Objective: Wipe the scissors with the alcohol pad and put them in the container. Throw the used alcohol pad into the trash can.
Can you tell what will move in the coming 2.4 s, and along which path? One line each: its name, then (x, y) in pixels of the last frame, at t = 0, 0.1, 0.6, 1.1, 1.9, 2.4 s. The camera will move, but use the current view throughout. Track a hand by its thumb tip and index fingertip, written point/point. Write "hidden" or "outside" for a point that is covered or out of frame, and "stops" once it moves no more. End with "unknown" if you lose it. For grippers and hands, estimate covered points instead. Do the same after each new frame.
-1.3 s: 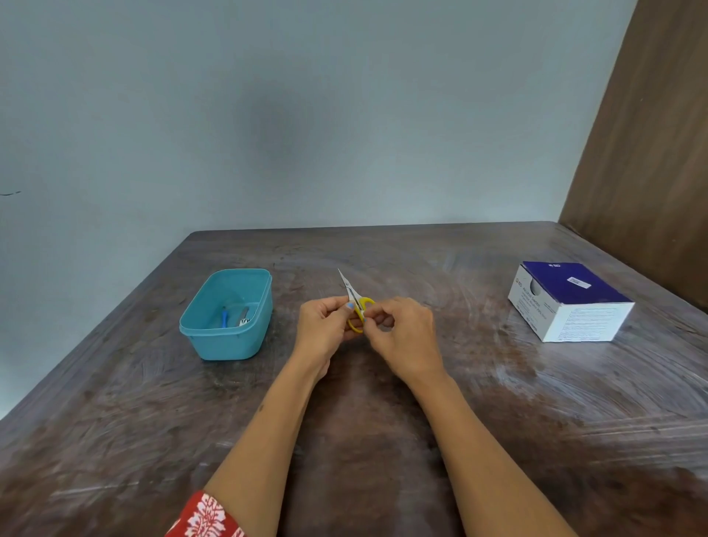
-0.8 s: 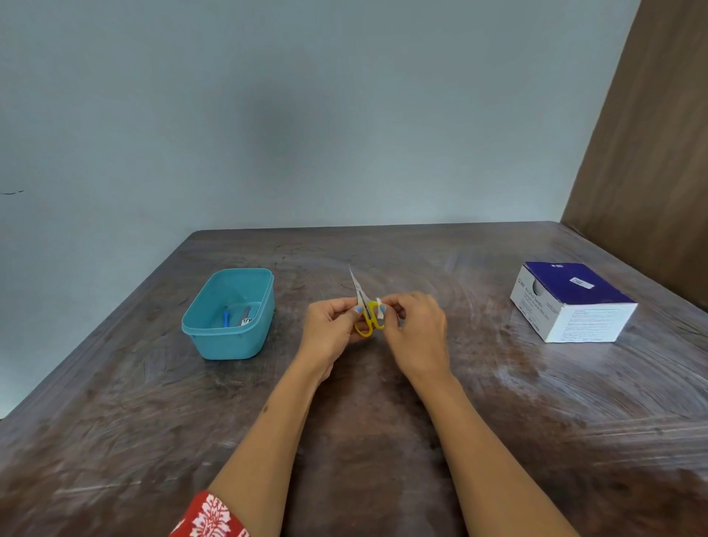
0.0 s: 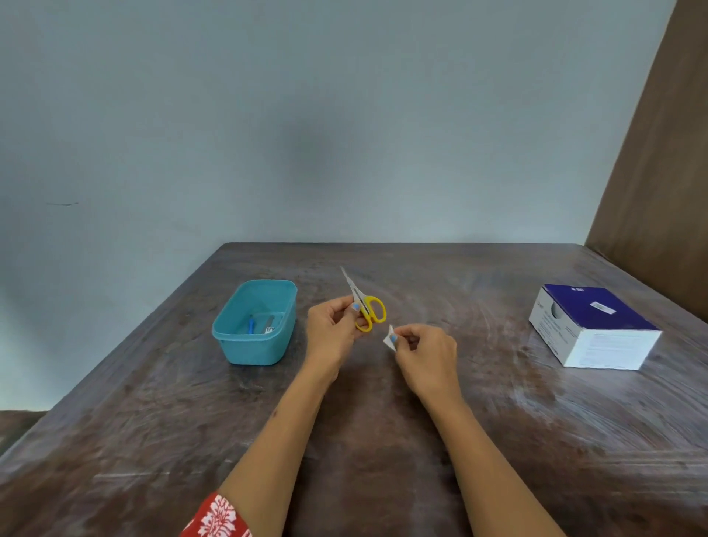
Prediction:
yellow-handled scissors: (363, 302) (347, 284) (266, 320) hidden hidden hidden
small white alcohol pad: (391, 339) (388, 339) (388, 341) (397, 332) outside outside
left hand: (356, 306)/(367, 302) (337, 289)/(350, 283) (252, 305)/(258, 308) (252, 309)/(261, 309) outside outside
right hand: (395, 333)/(390, 334) (396, 337)/(388, 335) (394, 337)/(388, 337) (406, 328)/(400, 321) outside outside

